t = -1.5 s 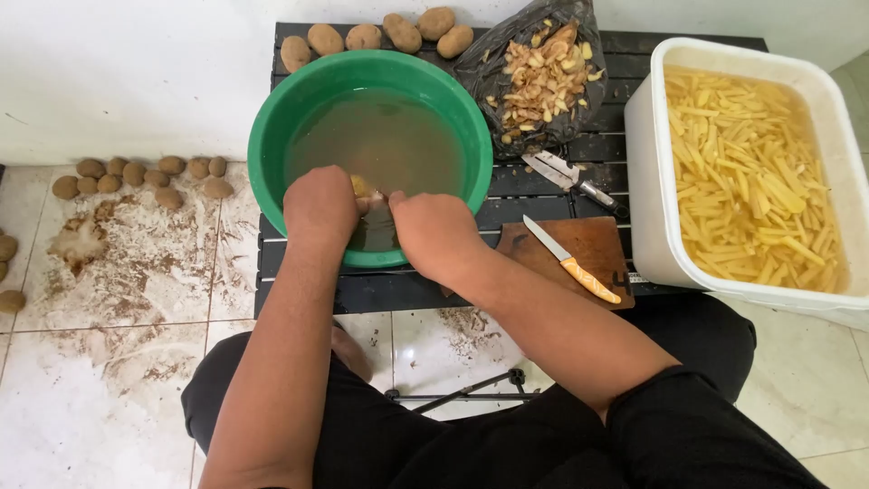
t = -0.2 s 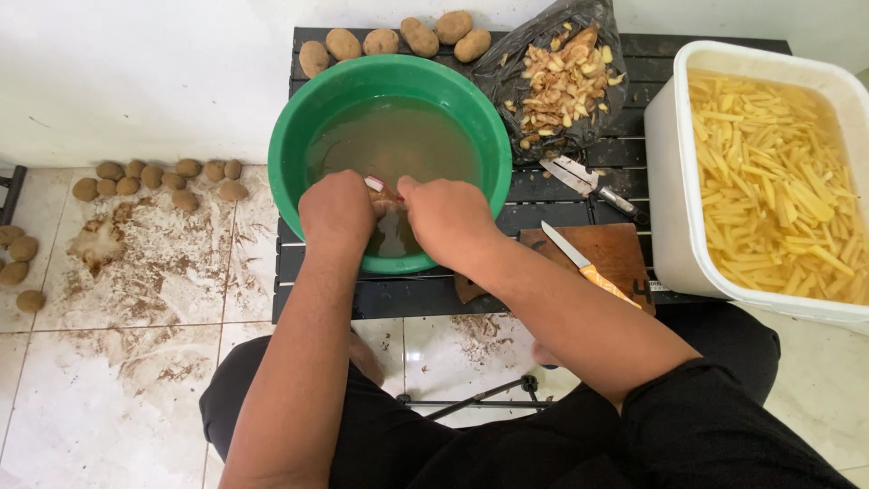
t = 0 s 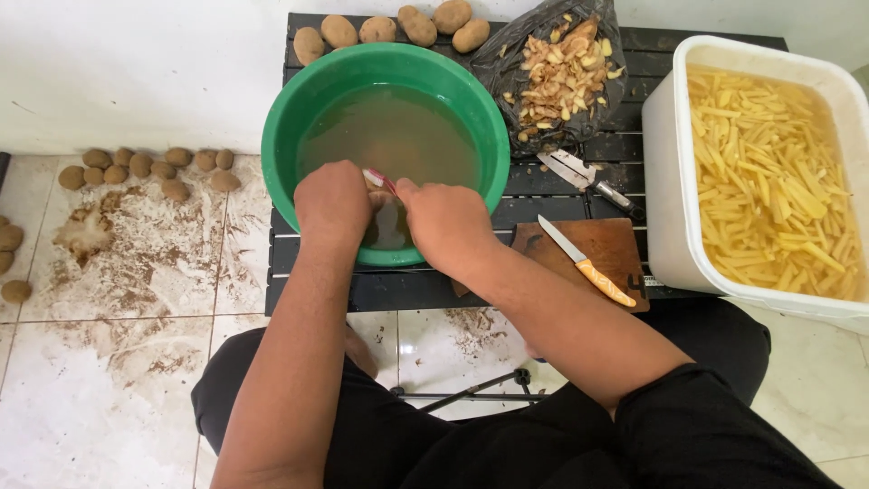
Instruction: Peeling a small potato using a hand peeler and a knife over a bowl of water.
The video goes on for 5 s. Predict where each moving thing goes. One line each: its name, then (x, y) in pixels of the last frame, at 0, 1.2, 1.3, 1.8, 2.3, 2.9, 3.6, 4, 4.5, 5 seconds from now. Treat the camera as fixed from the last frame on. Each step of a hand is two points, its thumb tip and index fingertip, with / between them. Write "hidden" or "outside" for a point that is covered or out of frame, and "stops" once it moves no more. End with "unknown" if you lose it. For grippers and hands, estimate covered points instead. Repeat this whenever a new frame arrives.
red toothbrush: (394, 190) (389, 194) (383, 186) (386, 180) (396, 182) (401, 197) (394, 189) (410, 185) (420, 192) (392, 184)
left hand: (361, 199)/(354, 202) (364, 199)/(354, 199) (348, 190)/(352, 198) (352, 196)/(352, 201) (356, 200)/(352, 200) (360, 207)/(352, 204) (361, 202)/(349, 201) (391, 206)/(362, 174) (390, 213)/(366, 187) (361, 206)/(356, 196)
right hand: (409, 200)/(413, 212) (400, 212)/(407, 230) (390, 198)/(404, 219) (389, 190)/(403, 216) (406, 196)/(412, 215) (422, 216)/(423, 220) (405, 196)/(406, 210) (421, 195)/(426, 202) (431, 199)/(437, 212) (406, 197)/(415, 216)

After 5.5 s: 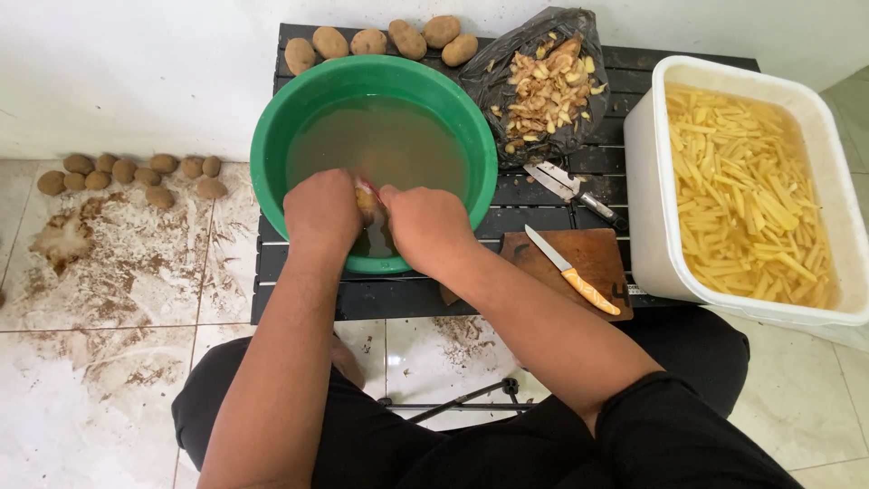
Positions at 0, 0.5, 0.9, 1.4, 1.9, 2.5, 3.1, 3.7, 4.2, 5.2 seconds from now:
red toothbrush: (379, 194) (371, 196) (371, 199) (382, 202) (393, 199) (399, 217) (398, 206) (394, 204) (391, 206) (407, 203)
left hand: (343, 212)/(347, 210) (336, 204)/(345, 207) (338, 206)/(346, 209) (338, 209)/(347, 212) (338, 207)/(347, 213) (363, 215)/(347, 195) (339, 201)/(343, 191) (336, 205)/(343, 198) (346, 201)/(345, 196) (375, 213)/(355, 184)
right hand: (394, 209)/(400, 227) (390, 214)/(396, 225) (387, 212)/(395, 231) (404, 216)/(409, 234) (409, 213)/(411, 222) (406, 217)/(417, 236) (409, 219)/(426, 239) (405, 213)/(415, 237) (409, 211)/(412, 228) (420, 208)/(427, 225)

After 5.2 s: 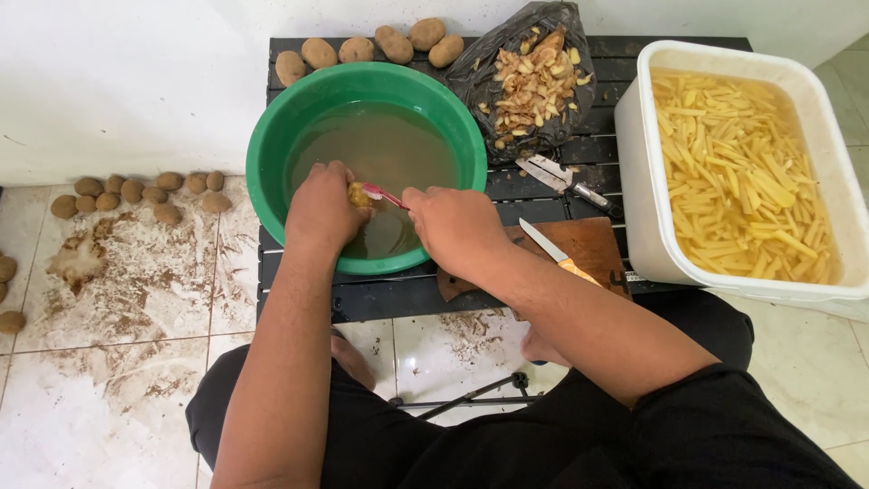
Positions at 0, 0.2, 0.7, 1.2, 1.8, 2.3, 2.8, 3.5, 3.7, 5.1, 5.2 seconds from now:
left hand: (368, 214)/(348, 187) (370, 216)/(351, 187) (366, 214)/(347, 184) (373, 218)/(348, 185) (376, 225)/(352, 189) (374, 223)/(357, 171) (375, 227)/(357, 185) (386, 220)/(354, 191) stops

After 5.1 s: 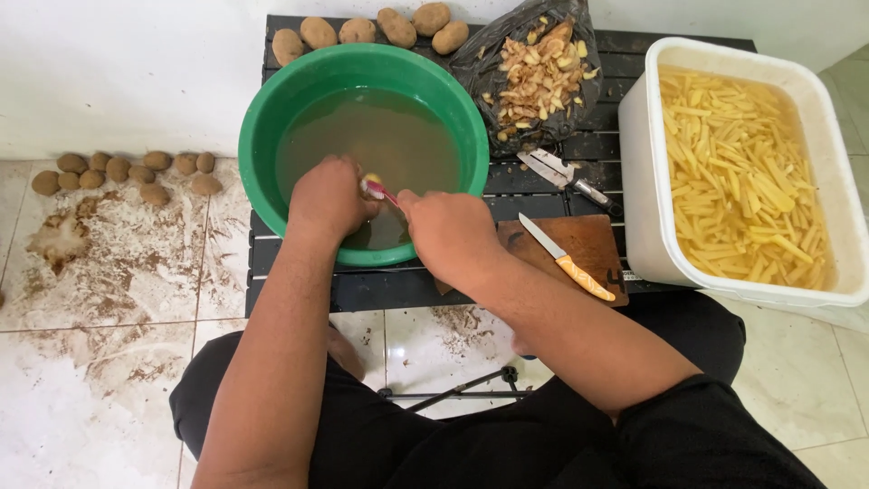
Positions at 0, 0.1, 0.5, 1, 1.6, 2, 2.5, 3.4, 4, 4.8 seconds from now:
red toothbrush: (394, 200) (392, 195) (384, 187) (385, 175) (377, 170) (395, 191) (390, 185) (391, 198) (367, 174) (384, 205)
left hand: (380, 213)/(350, 184) (380, 214)/(352, 184) (381, 213)/(349, 180) (377, 205)/(352, 178) (375, 204)/(359, 181) (374, 199)/(358, 181) (377, 202)/(360, 182) (378, 202)/(355, 183) (349, 191)/(354, 193) (370, 200)/(352, 194)
right hand: (408, 213)/(419, 230) (408, 204)/(416, 221) (406, 199)/(415, 215) (401, 185)/(408, 209) (388, 183)/(400, 210) (410, 210)/(423, 222) (406, 201)/(412, 211) (405, 216)/(414, 231) (379, 187)/(389, 208) (401, 220)/(404, 229)

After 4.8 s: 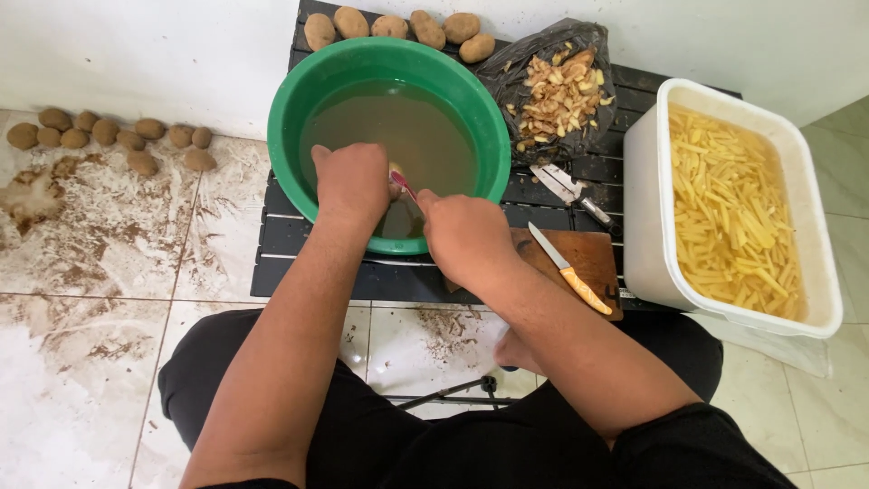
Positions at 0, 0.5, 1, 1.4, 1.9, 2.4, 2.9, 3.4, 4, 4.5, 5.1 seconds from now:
red toothbrush: (413, 196) (397, 159) (417, 183) (421, 191) (400, 166) (405, 177) (400, 170) (398, 171) (400, 170) (414, 207) (461, 174)
left hand: (391, 191)/(375, 183) (366, 186)/(372, 187) (388, 189)/(379, 176) (400, 195)/(377, 174) (381, 184)/(376, 176) (392, 193)/(375, 176) (388, 186)/(375, 178) (373, 181)/(373, 180) (375, 180)/(372, 185) (385, 177)/(373, 173) (401, 182)/(388, 165)
right hand: (429, 212)/(428, 222) (412, 172)/(414, 194) (432, 202)/(440, 228) (434, 209)/(438, 218) (418, 181)/(420, 196) (429, 201)/(429, 216) (416, 188)/(421, 212) (410, 192)/(417, 218) (419, 184)/(418, 208) (422, 222)/(427, 229) (476, 187)/(470, 183)

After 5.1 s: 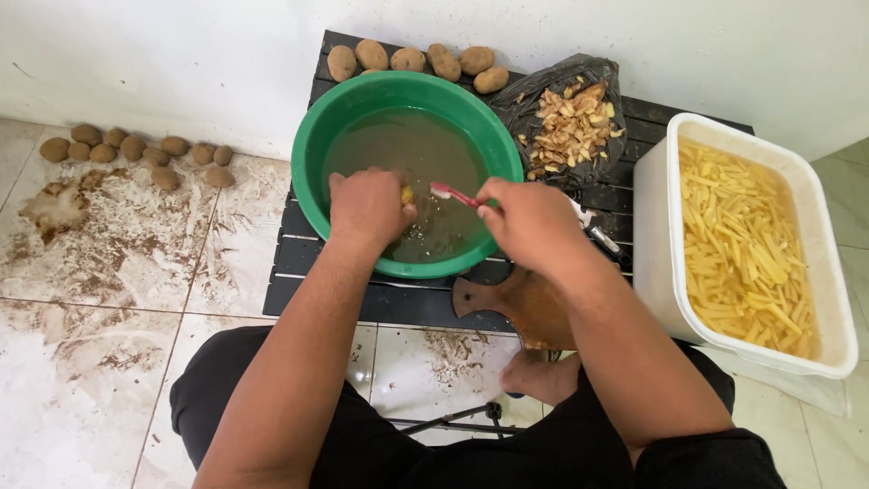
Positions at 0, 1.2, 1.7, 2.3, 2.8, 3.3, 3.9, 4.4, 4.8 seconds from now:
small yellow potato: (405, 196) (414, 179) (417, 167) (458, 169) (569, 83) (589, 82) (569, 94) (594, 106) (586, 97)
red toothbrush: (472, 202) (531, 210) stops
metal hand peeler: (592, 227) (583, 219) (596, 232) (669, 151) (647, 97) (622, 102) (620, 101) (639, 97) (641, 93)
left hand: (413, 208)/(401, 191) (413, 199)/(412, 156) (427, 194)/(421, 145) (456, 154)/(465, 138) (558, 56)/(579, 76) (569, 66)/(600, 84) (553, 86)/(581, 95) (590, 88)/(605, 122) (587, 78)/(592, 106)
right hand: (487, 216)/(481, 211) (596, 242)/(599, 228) (601, 243)/(608, 233) (674, 167)/(666, 178) (644, 116)/(629, 125) (620, 115)/(612, 123) (616, 116)/(604, 131) (623, 108)/(609, 140) (630, 103)/(617, 136)

